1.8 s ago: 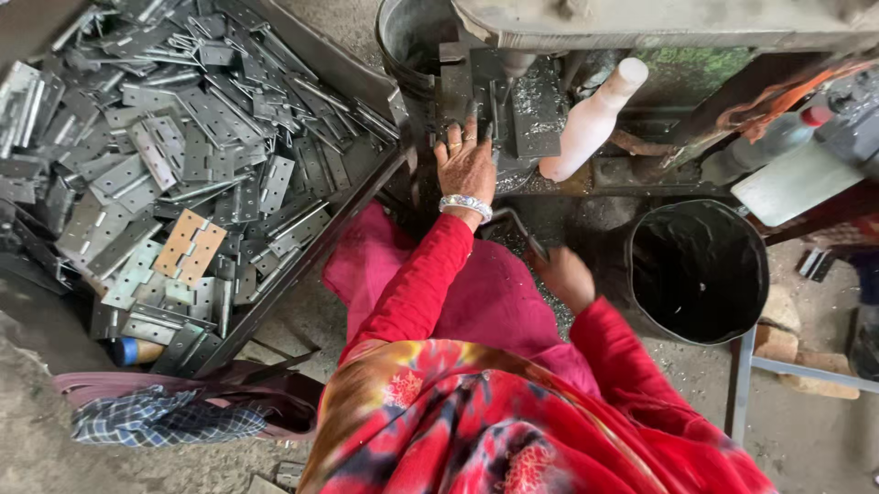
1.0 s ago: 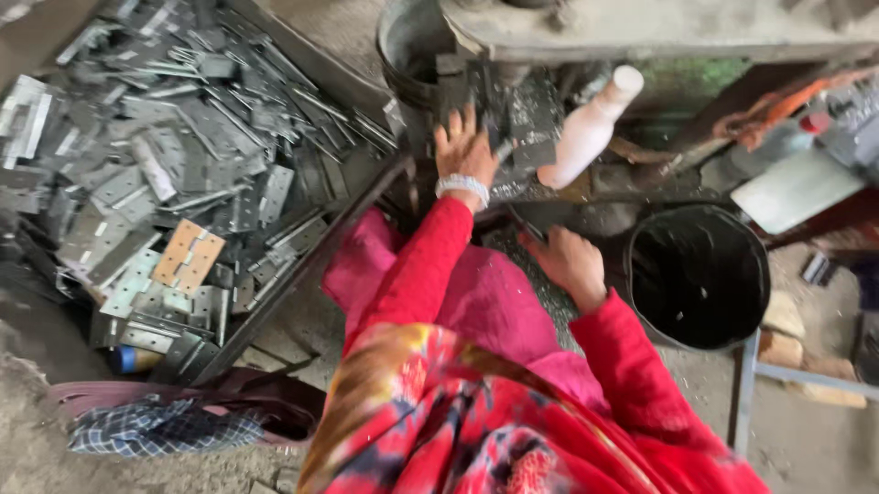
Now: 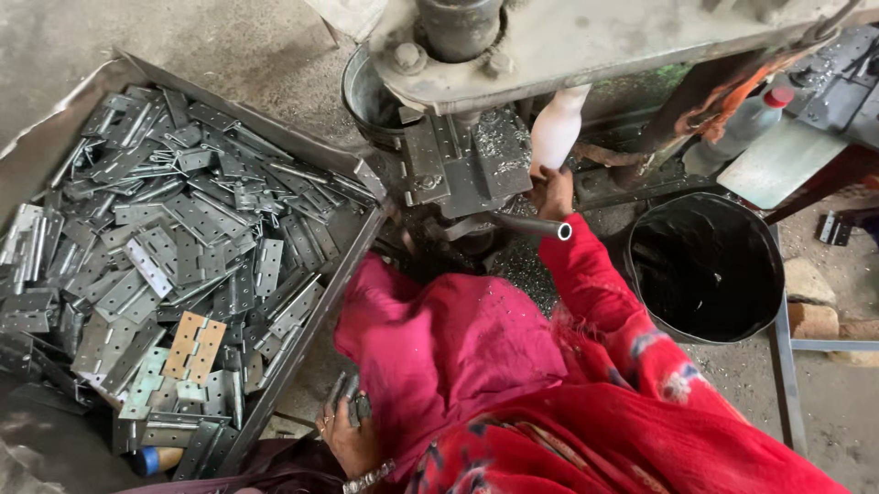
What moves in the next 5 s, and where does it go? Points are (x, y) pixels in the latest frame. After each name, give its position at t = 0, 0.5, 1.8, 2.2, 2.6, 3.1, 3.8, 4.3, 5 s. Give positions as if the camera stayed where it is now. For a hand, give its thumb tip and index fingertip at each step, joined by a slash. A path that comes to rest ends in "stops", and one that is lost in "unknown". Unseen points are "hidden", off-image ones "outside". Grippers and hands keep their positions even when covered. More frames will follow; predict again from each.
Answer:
bent metal lever handle: (522, 224) (522, 224) (489, 241) (511, 208) stops
left hand: (361, 395)/(348, 393) (392, 311)/(389, 297) (295, 245)/(290, 241) (303, 262)/(293, 244) (302, 246)/(290, 231) (311, 236)/(294, 219) (308, 245)/(296, 227) (306, 247)/(293, 231) (308, 256)/(294, 239)
right hand: (545, 163)/(547, 154) (583, 192)/(572, 191) (532, 224)/(525, 210) (519, 247)/(525, 236) (516, 280)/(522, 268) (496, 309)/(503, 294) (481, 301)/(491, 284) (495, 313)/(507, 294) (517, 298)/(532, 277)

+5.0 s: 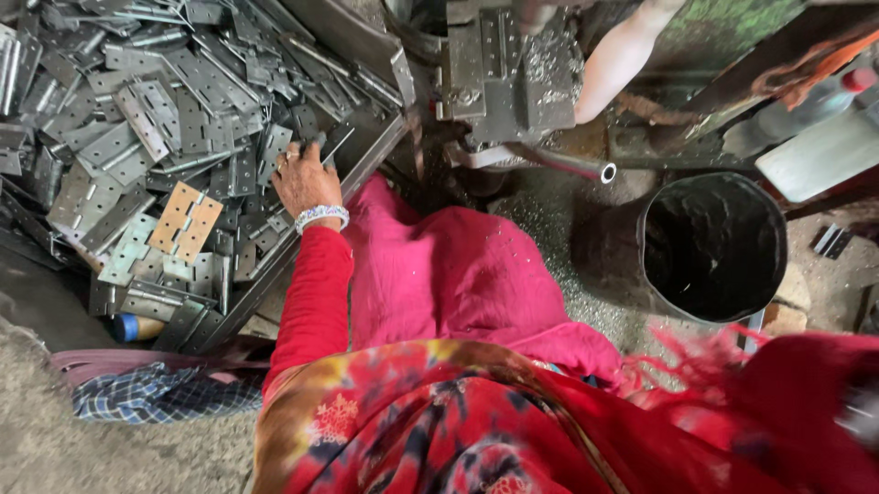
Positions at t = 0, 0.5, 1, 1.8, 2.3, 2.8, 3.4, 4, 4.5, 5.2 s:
bent metal lever handle: (556, 162) (530, 172) (536, 207) (528, 221) (534, 215) (532, 206) (540, 209) (543, 202) (537, 199) (535, 224)
steel hinge: (327, 144) (449, 143) (499, 135) (489, 94) (488, 80) (492, 65) (480, 146) (494, 123) (503, 86) (490, 83)
left hand: (326, 165)/(314, 143) (441, 137)/(438, 125) (512, 167)/(492, 158) (495, 131)/(488, 117) (506, 128)/(484, 110) (522, 130)/(484, 104) (481, 171)/(485, 155) (512, 145)/(499, 116) (508, 121)/(493, 106) (498, 116)/(495, 90)
right hand: (539, 255)/(560, 237) (538, 171)/(554, 165) (545, 230)/(562, 220) (525, 231)/(547, 240) (538, 232)/(553, 236) (529, 232)/(555, 235) (551, 191)/(580, 180) (558, 180)/(569, 181) (546, 204)/(569, 202) (531, 233)/(552, 242)

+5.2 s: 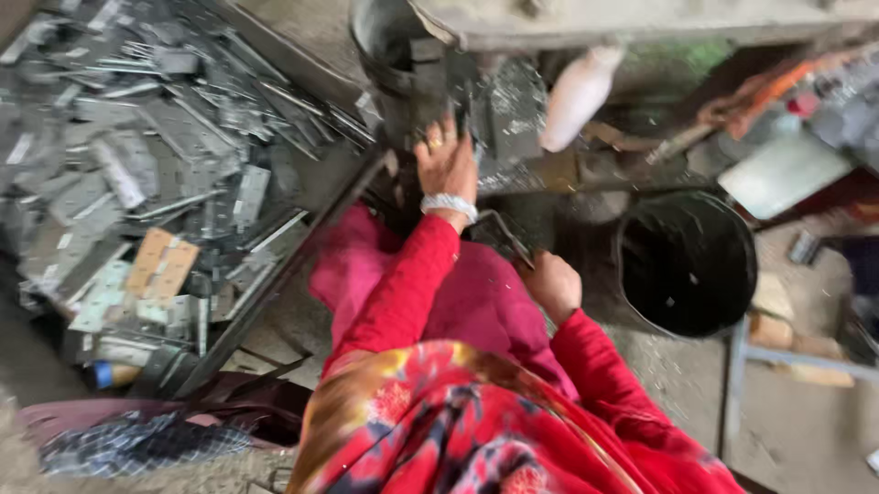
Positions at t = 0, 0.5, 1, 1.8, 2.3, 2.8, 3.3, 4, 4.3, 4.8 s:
bent metal lever handle: (516, 244) (520, 244) (513, 231) (517, 213) (515, 208) (525, 207) (516, 204) (519, 219) (519, 235) (521, 235)
steel hinge: (460, 113) (460, 102) (455, 69) (471, 80) (471, 80) (471, 80) (471, 80) (471, 80) hidden hidden
steel hinge: hidden hidden hidden hidden hidden (290, 175) (455, 146) (474, 136) (472, 106) (474, 96)
left hand: (471, 143)/(466, 118) (477, 146)/(465, 124) (496, 141)/(458, 108) (330, 181)/(309, 173) (321, 170)/(279, 145) (305, 185)/(284, 155) (447, 179)/(440, 169) (502, 153)/(471, 135) (495, 143)/(469, 134) (492, 131)/(474, 113)
right hand: (513, 253)/(536, 261) (512, 263)/(530, 265) (519, 256)/(533, 253) (526, 187)/(545, 172) (526, 186)/(541, 173) (533, 186)/(553, 178) (525, 188)/(546, 185) (516, 223)/(545, 216) (517, 244)/(541, 257) (528, 229)/(544, 247)

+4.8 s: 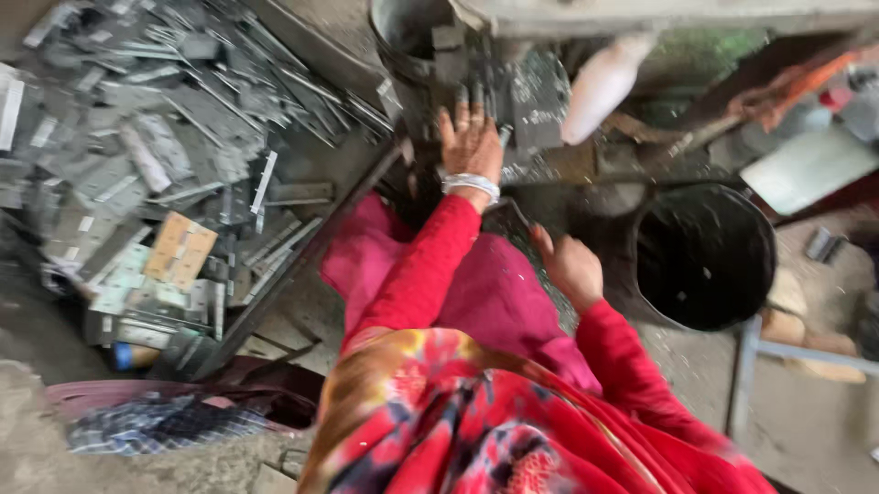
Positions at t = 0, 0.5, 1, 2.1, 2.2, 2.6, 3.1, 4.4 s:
steel hinge: (483, 85) (469, 92) (480, 80) (501, 124) (498, 117) (478, 135) (477, 111) (478, 76)
left hand: (501, 122)/(483, 103) (506, 151)/(478, 125) (515, 135)/(474, 97) (513, 132)/(517, 117) (512, 128)/(506, 122) (477, 161)/(469, 144) (495, 145)/(478, 127) (497, 122)/(473, 102)
right hand: (536, 222)/(552, 240) (531, 233)/(546, 261) (533, 231)/(542, 259) (539, 186)/(555, 189) (543, 185)/(555, 190) (543, 178)/(558, 188) (532, 226)/(549, 246) (532, 230)/(546, 258)

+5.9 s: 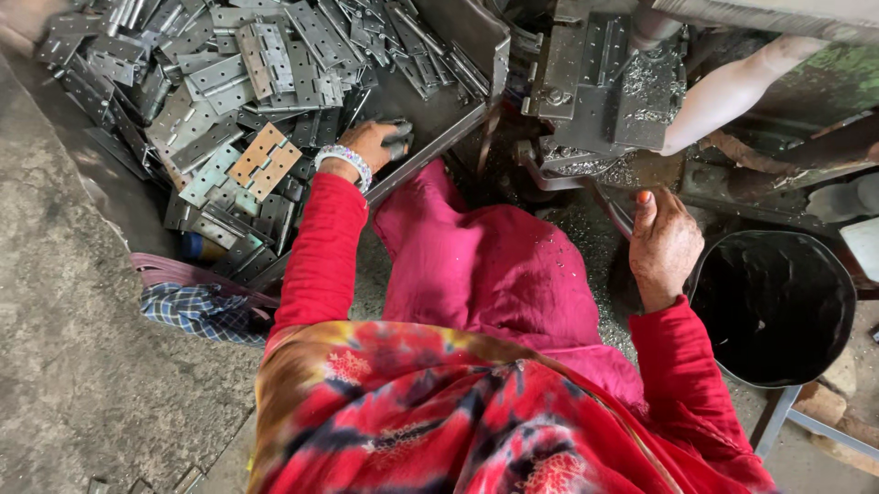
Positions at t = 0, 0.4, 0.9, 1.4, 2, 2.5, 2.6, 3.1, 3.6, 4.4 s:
bent metal lever handle: (617, 215) (621, 211) (616, 221) (621, 212) (601, 228) (596, 227) (597, 223) (595, 233) (601, 220) (595, 222)
steel hinge: (387, 134) (406, 123) (587, 95) (603, 127) (600, 102) (605, 94) (605, 90) (607, 90) (608, 75) (613, 63)
left hand: (394, 152)/(395, 133) (397, 132)/(404, 118) (586, 116)/(591, 87) (575, 159)/(569, 147) (596, 137)/(589, 117) (587, 142)/(589, 125) (589, 142)/(591, 123) (585, 142)/(588, 121) (606, 132)/(591, 100) (623, 135)/(594, 93)
right hand: (645, 192)/(643, 201) (644, 190)/(646, 199) (640, 199)/(647, 210) (644, 197)/(647, 213) (612, 232)/(616, 256) (609, 228)/(618, 264) (608, 228)/(615, 263) (604, 234)/(610, 266) (614, 223)/(620, 251) (608, 230)/(614, 267)

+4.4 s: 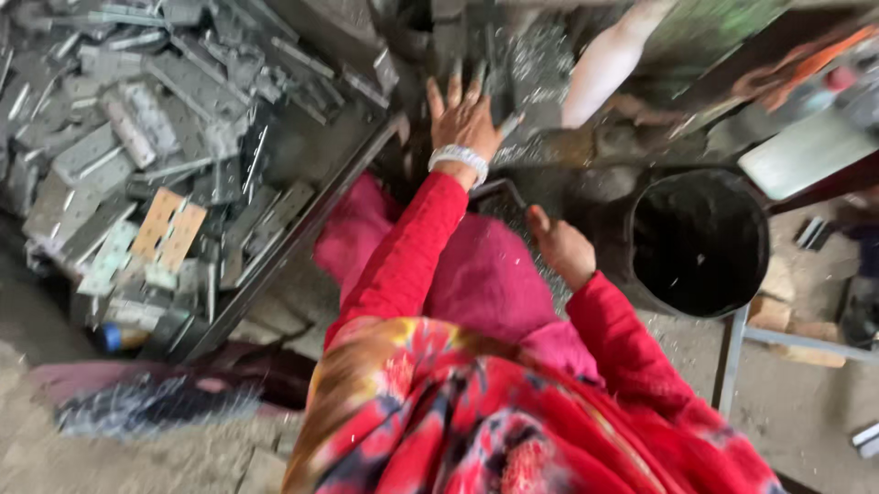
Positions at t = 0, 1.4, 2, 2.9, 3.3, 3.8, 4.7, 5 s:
steel hinge: (483, 55) (483, 133) (484, 73) (488, 76) (492, 59) (483, 42) (472, 64) (472, 64)
steel hinge: hidden hidden hidden hidden hidden hidden (219, 148) (259, 135)
left hand: (522, 117)/(485, 83) (490, 163)/(473, 150) (502, 111)/(483, 90) (511, 122)/(485, 97) (525, 116)/(482, 86) (532, 92)/(485, 56) (248, 144)/(223, 138) (295, 157)/(296, 156)
right hand: (536, 209)/(553, 242) (531, 200)/(552, 212) (537, 215)/(552, 237) (531, 219)/(551, 248) (537, 221)/(552, 248) (539, 218)/(561, 245) (543, 172)/(563, 181) (540, 167)/(560, 181)

